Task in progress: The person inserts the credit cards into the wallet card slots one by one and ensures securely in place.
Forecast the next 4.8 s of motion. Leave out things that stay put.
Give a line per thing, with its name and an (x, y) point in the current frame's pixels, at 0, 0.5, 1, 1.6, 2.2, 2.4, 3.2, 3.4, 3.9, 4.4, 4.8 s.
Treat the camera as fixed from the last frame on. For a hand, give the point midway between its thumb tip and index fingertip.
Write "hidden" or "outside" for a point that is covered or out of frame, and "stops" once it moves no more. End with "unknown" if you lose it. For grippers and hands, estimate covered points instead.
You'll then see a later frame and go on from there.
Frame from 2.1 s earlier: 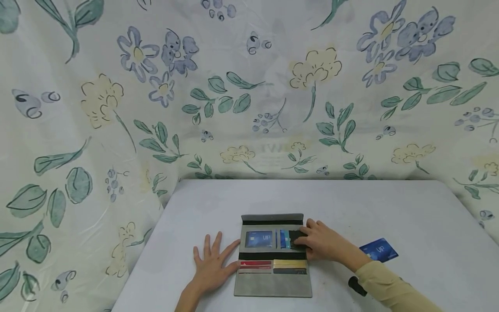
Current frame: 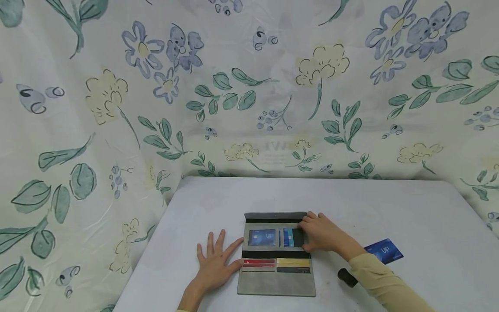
blue credit card: (384, 252) (384, 252) (384, 252) (384, 252) (384, 252) (384, 252) (387, 256) (389, 256) (391, 256) stops
right hand: (288, 236) (284, 237) (279, 237) (289, 244) (329, 245) (340, 247) (375, 255) (376, 256) stops

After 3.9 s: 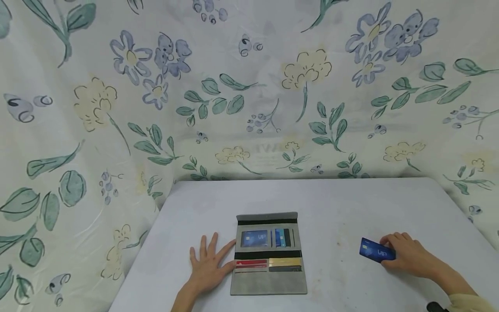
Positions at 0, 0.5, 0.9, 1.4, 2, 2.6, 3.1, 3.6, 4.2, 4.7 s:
blue credit card: (377, 251) (378, 252) (379, 254) (359, 246) (331, 230) (310, 232) (308, 233) (307, 236) (306, 237) (301, 237)
right hand: (365, 251) (364, 252) (366, 255) (348, 249) (321, 236) (299, 237) (297, 238) (297, 242) (296, 242) (287, 241)

